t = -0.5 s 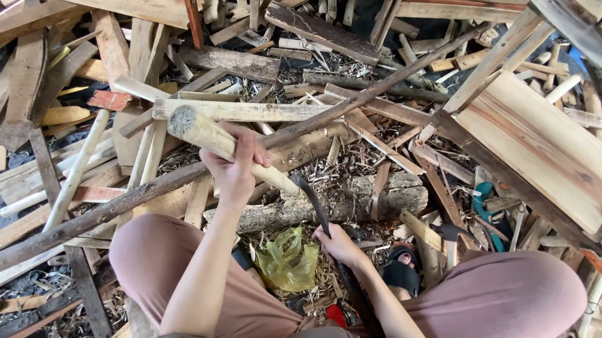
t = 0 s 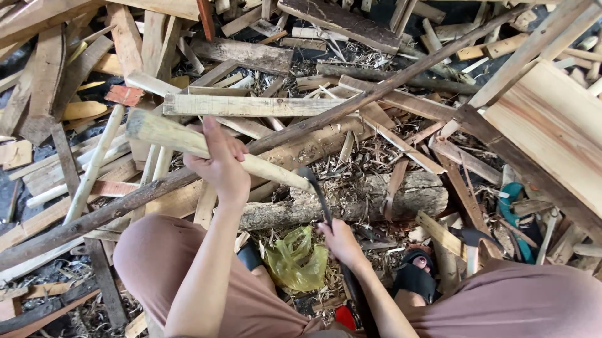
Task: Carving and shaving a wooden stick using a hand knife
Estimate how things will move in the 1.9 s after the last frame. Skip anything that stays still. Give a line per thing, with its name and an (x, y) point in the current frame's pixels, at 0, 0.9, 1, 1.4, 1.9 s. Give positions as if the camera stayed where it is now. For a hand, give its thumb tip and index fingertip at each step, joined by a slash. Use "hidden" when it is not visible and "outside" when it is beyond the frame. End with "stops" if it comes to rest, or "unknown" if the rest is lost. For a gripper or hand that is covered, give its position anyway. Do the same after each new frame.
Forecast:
pale tapered wooden stick: (220, 153) (207, 149) (205, 150) (211, 149) (211, 149)
left hand: (206, 122)/(223, 138) (172, 111)/(195, 137) (176, 113)/(195, 137) (177, 113)/(193, 135) (173, 112)/(188, 136)

